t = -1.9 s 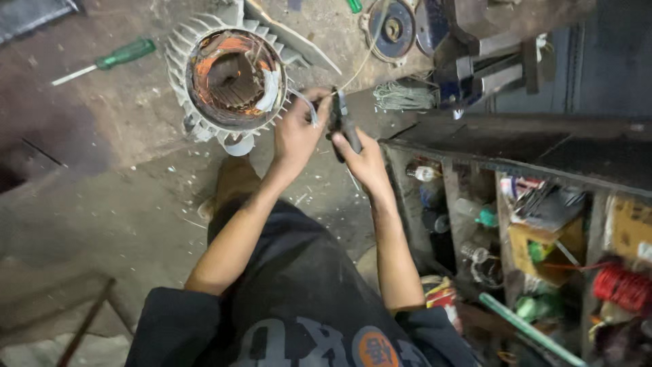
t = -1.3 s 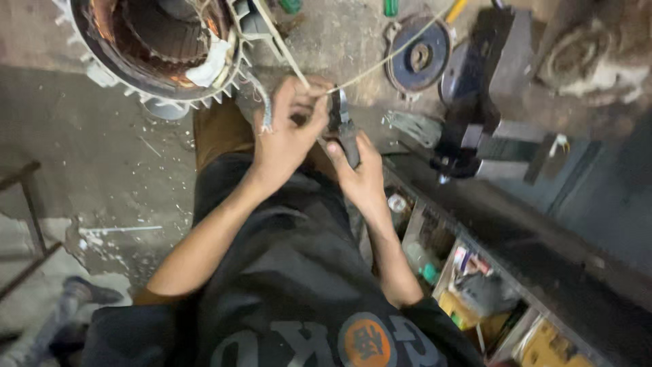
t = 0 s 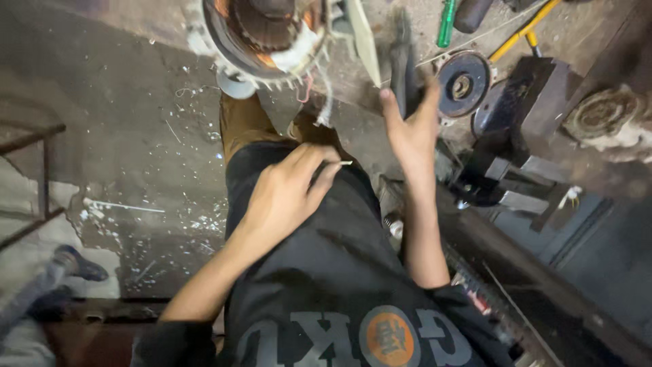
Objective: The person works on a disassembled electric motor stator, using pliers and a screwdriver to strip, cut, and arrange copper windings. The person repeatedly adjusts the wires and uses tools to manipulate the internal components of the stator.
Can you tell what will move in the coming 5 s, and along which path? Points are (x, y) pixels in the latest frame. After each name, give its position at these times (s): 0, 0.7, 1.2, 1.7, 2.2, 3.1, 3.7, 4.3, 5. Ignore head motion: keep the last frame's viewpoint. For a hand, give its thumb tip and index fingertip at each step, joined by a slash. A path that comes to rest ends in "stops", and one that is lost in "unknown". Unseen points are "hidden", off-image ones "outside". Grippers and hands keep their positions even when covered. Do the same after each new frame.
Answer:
short cream insulation sleeve piece: (344, 163) (247, 97) (128, 16) (138, 21) (129, 11) outside outside outside outside
left hand: (333, 170)/(331, 158) outside outside outside outside outside outside outside outside
right hand: (387, 92)/(424, 65) (77, 77)/(85, 62) (112, 15)/(138, 19) (125, 22)/(144, 24) (117, 9)/(136, 14) outside outside outside outside

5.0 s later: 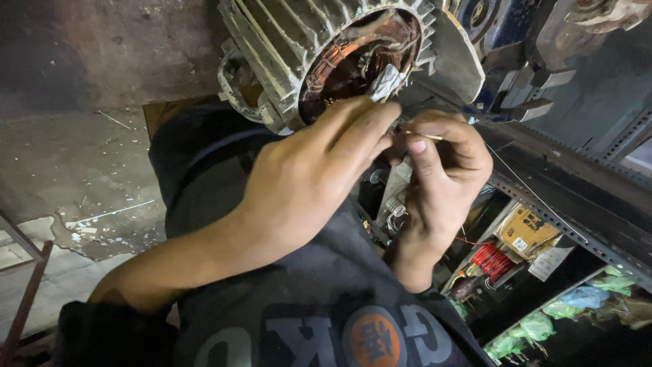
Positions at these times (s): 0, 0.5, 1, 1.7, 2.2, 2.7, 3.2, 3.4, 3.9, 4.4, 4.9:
left hand: (387, 148)/(387, 105) (388, 148)/(402, 99) (405, 96)/(404, 55) (397, 75)/(402, 26) (391, 48)/(388, 4) (376, 16)/outside (367, 41)/outside (360, 68)/(360, 22) (348, 82)/(356, 37) (345, 89)/(353, 54) (335, 97)/(329, 70)
right hand: (414, 141)/(422, 129) (436, 137)/(438, 124) (429, 90)/(446, 64) (431, 60)/(463, 37) (411, 49)/(426, 28) (408, 51)/(420, 51) (412, 67)/(405, 43) (398, 62)/(404, 41) (410, 83)/(418, 71) (398, 88)/(381, 70) (369, 95)/(379, 94)

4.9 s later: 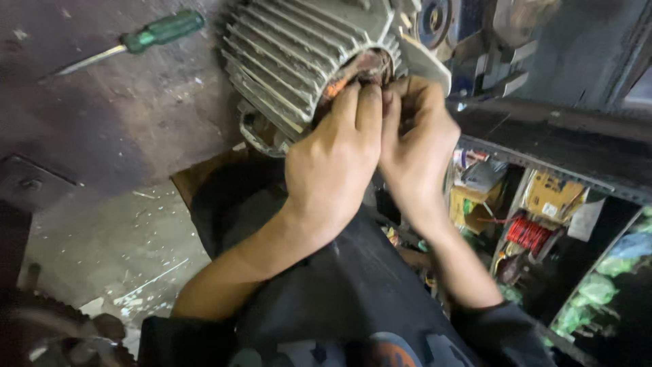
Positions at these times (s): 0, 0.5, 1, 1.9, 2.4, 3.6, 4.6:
left hand: (372, 106)/(365, 89) (367, 119)/(373, 96) (369, 120)/(368, 100) (361, 124)/(367, 99) (381, 109)/(380, 92) (382, 111)/(386, 96) (374, 118)/(384, 99)
right hand: (391, 100)/(399, 97) (409, 113)/(400, 115) (389, 108)/(401, 109) (378, 120)/(404, 96) (429, 114)/(432, 95) (422, 116)/(418, 104) (415, 121)/(414, 108)

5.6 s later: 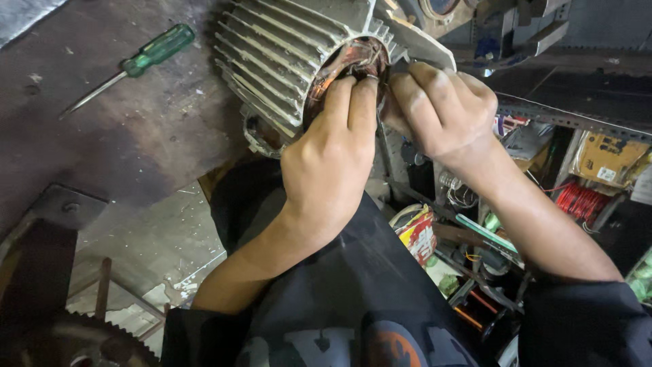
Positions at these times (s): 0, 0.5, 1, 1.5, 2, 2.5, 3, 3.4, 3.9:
finned electric motor stator with copper windings: (304, 59) (304, 59) (304, 59) (304, 59) (304, 59) (327, 48) (354, 31) (341, 61) (332, 93)
dark-handled cutting pliers: hidden hidden hidden hidden hidden outside outside (523, 76) (457, 142)
left hand: (361, 100)/(364, 80) (359, 106)/(363, 89) (360, 109)/(363, 90) (377, 100)/(376, 87) (375, 105)/(383, 70) (434, 85)/(446, 59) (471, 42)/(490, 12) (452, 81)/(478, 49) (423, 98)/(425, 72)
right hand: (390, 93)/(401, 77) (411, 96)/(412, 91) (386, 92)/(401, 85) (414, 97)/(420, 83) (402, 87)/(409, 85) (545, 64)/(536, 54) (451, 3)/outside (514, 108)/(482, 96) (424, 162)/(433, 141)

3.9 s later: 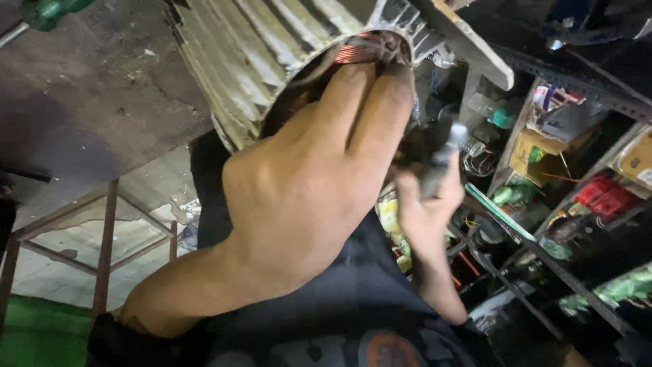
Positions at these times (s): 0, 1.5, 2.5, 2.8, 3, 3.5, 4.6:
finned electric motor stator with copper windings: (295, 56) (284, 57) (293, 42) (286, 37) (287, 36) (286, 30) (341, 13)
dark-handled cutting pliers: (440, 161) (453, 138) (404, 132) (404, 120) (401, 118) (390, 121) outside
left hand: (380, 119)/(385, 82) (378, 104)/(398, 82) (396, 85)/(410, 41) (391, 81)/(413, 25) (397, 78)/(409, 33) (417, 69)/(428, 23) (534, 46)/(486, 46)
right hand: (401, 169)/(424, 137) (446, 139)/(466, 136) (387, 150)/(408, 127) (380, 138)/(417, 117) (384, 143)/(417, 119) (373, 130)/(409, 120) outside

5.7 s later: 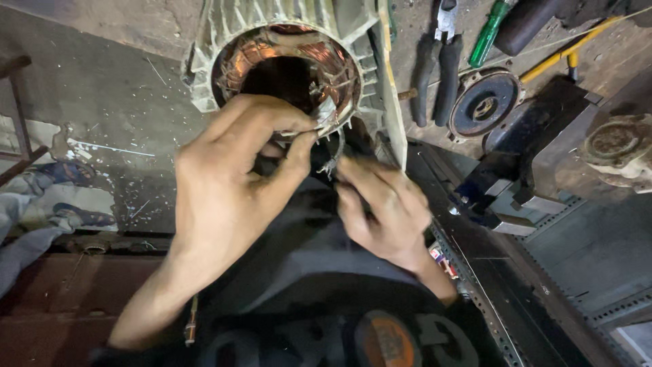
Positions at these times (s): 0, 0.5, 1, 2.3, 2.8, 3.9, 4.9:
finned electric motor stator with copper windings: (283, 61) (264, 32) (259, 32) (284, 71) (283, 75) (297, 77) (302, 94)
left hand: (306, 139)/(299, 121) (288, 130)/(293, 94) (284, 127)/(284, 96) (315, 135)/(307, 122) (317, 131)/(304, 121) (345, 129)/(324, 118) (336, 142)/(327, 138)
right hand: (346, 186)/(356, 166) (325, 165)/(334, 131) (328, 163)/(330, 128) (357, 129)/(358, 109) (358, 138)/(351, 114) (387, 120)/(388, 96) (388, 122)/(385, 106)

